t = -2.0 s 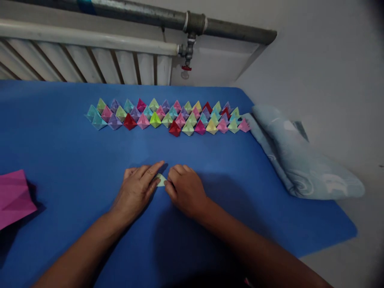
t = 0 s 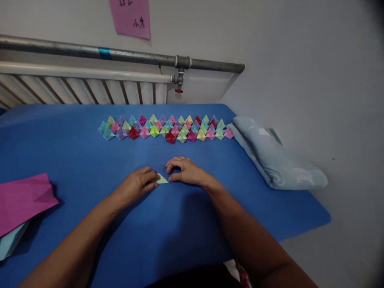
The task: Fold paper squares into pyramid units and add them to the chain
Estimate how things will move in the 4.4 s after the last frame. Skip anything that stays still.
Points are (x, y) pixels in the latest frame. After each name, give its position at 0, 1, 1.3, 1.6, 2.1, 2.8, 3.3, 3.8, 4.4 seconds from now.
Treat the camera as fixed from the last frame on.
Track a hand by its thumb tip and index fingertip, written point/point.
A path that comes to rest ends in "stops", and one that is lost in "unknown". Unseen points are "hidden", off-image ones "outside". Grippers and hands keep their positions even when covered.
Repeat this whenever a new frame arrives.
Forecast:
pale green folded paper: (161, 179) (156, 172) (156, 171) (156, 173) (153, 167) (157, 174) (158, 179) (155, 176) (158, 187)
left hand: (156, 182)/(161, 181) (154, 174)/(158, 171) (155, 173)/(158, 168) (155, 170)/(157, 168) (155, 173)/(150, 163) (162, 179)/(157, 185) (161, 183)/(157, 188) (159, 177)/(155, 182) (154, 188)/(161, 187)
right hand: (169, 179)/(167, 175) (158, 168)/(163, 170) (157, 172)/(157, 170) (160, 170)/(154, 168) (159, 169)/(156, 165) (158, 170)/(159, 174) (158, 171)/(160, 177) (158, 176)/(159, 168) (160, 183)/(159, 184)

